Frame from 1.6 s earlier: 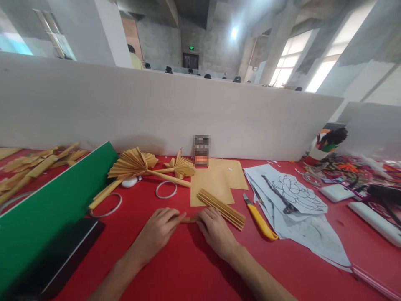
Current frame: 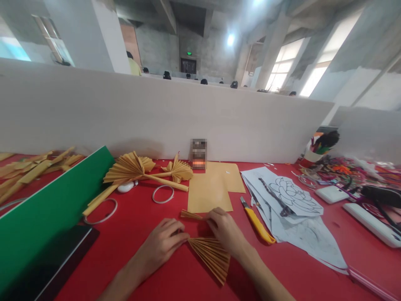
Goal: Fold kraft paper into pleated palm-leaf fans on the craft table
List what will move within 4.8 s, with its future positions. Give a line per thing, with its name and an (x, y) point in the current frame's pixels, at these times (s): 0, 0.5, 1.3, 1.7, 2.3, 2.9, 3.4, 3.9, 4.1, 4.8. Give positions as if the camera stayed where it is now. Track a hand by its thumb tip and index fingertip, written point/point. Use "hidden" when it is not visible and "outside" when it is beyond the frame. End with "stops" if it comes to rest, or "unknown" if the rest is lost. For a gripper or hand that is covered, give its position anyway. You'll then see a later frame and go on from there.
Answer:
pleated kraft paper strip: (202, 248) (194, 238) (194, 216) (181, 227) (182, 227) (184, 227) (182, 214) (198, 204) (204, 221) (209, 225)
pleated kraft paper strip: (202, 217) (192, 228) hidden hidden hidden hidden hidden hidden hidden hidden
left hand: (185, 237)/(190, 238) (180, 230)/(186, 222) (205, 208)/(201, 201) (186, 200)/(187, 200) (190, 199)/(190, 202) (192, 200)/(193, 203) (192, 200)/(193, 205) (201, 213)/(199, 213) (198, 230)/(205, 223) (204, 232)/(204, 235)
right hand: (211, 219)/(205, 222) (199, 232)/(198, 235) (201, 227)/(198, 225) (187, 273)/(184, 231) (191, 269)/(186, 238) (187, 268)/(188, 242) (192, 249)/(189, 231) (215, 219)/(216, 206) (205, 227)/(208, 213) (205, 223)/(208, 227)

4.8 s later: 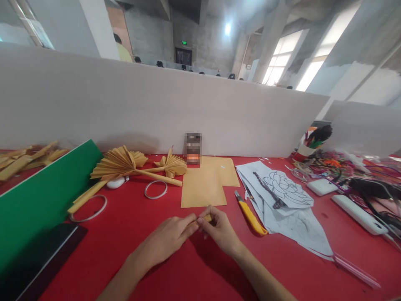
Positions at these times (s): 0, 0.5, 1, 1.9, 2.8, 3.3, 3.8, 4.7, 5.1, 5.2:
pleated kraft paper strip: (202, 220) (178, 234) (181, 230) (178, 234) (176, 237) stops
yellow utility knife: (251, 215) (251, 215) (246, 208) (218, 236) (217, 233) (216, 233) (215, 233) (216, 236) (217, 238) (218, 239)
left hand: (197, 226)/(197, 230) (194, 228)/(203, 224) (195, 230)/(213, 223) (196, 230)/(209, 223) (196, 230)/(208, 222) (203, 230)/(207, 228) (203, 232)/(205, 233) (204, 233)/(206, 232) stops
right hand: (198, 218)/(201, 221) (209, 222)/(207, 227) (239, 209)/(241, 198) (227, 249)/(220, 243) (231, 249)/(223, 242) (226, 247)/(223, 242) (229, 245)/(224, 242) (227, 246)/(225, 246) (227, 250)/(225, 250) (228, 251)/(226, 251)

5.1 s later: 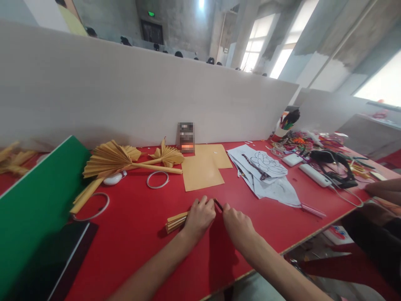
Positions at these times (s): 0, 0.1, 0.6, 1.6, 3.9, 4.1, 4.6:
pleated kraft paper strip: (185, 218) (185, 218) (185, 220) (182, 205) (184, 202) (178, 201) (196, 196)
yellow utility knife: (221, 208) (222, 209) (227, 212) (243, 184) stops
left hand: (210, 209)/(211, 209) (210, 209)/(212, 207) (208, 207)/(213, 201) (205, 201)/(204, 201) (207, 201)/(213, 198) (204, 200)/(207, 200) (197, 196)/(198, 197)
right hand: (230, 215)/(228, 216) (231, 216)/(229, 217) (235, 214)/(233, 214) (211, 198)/(207, 202) (246, 220)/(239, 211) (209, 201)/(203, 197) (213, 194)/(211, 199)

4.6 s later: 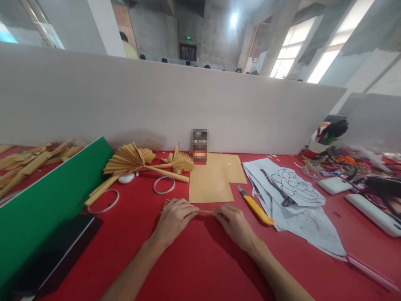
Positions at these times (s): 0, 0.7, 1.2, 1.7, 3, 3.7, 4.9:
left hand: (199, 212)/(200, 212) (189, 208)/(193, 204) (191, 211)/(201, 203) (196, 214)/(207, 210) (194, 210)/(195, 215) (191, 212)/(193, 214) (200, 215)/(202, 218)
right hand: (217, 213)/(214, 218) (222, 208)/(218, 210) (213, 212)/(206, 208) (213, 215)/(204, 211) (218, 210)/(215, 215) (223, 207)/(221, 212) (208, 215)/(207, 219)

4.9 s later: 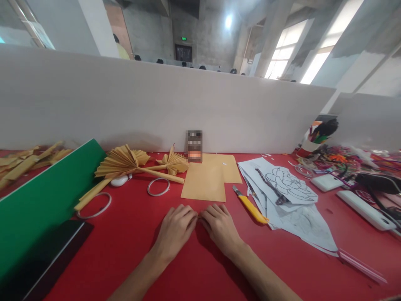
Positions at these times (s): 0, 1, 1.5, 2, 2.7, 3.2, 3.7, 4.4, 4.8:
pleated kraft paper strip: (198, 216) (202, 209) (198, 212) (198, 206) (194, 211) (201, 211) (199, 211) (197, 210) (195, 212)
left hand: (194, 216)/(197, 220) (181, 206)/(180, 195) (189, 212)/(189, 216) (181, 207)/(181, 211) (173, 211)/(177, 208) (192, 222)/(200, 205) (189, 226)/(196, 206) (182, 228)/(189, 208) (178, 230)/(185, 209)
right hand: (202, 216)/(202, 221) (220, 205)/(217, 209) (211, 210)/(208, 214) (220, 202)/(219, 208) (216, 203)/(220, 209) (217, 206)/(212, 206) (214, 223)/(204, 213) (187, 234)/(185, 211) (212, 225)/(206, 209)

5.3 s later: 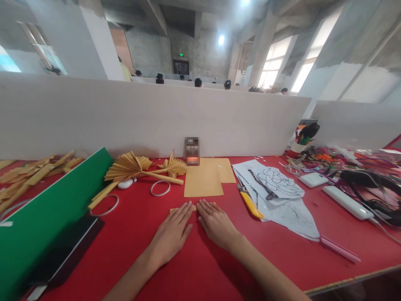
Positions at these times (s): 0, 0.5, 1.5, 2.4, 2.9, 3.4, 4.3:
pleated kraft paper strip: (194, 208) (193, 207) (192, 208) (190, 203) (193, 219) (194, 216) (186, 198)
left hand: (191, 223)/(196, 207) (183, 209)/(188, 208) (188, 207)/(188, 208) (185, 199)/(184, 201) (185, 197)/(182, 203) (188, 200)/(190, 198) (184, 195)/(184, 195)
right hand: (201, 216)/(196, 205) (205, 206)/(202, 209) (202, 205)/(200, 206) (197, 201)/(194, 203) (191, 207)/(189, 213) stops

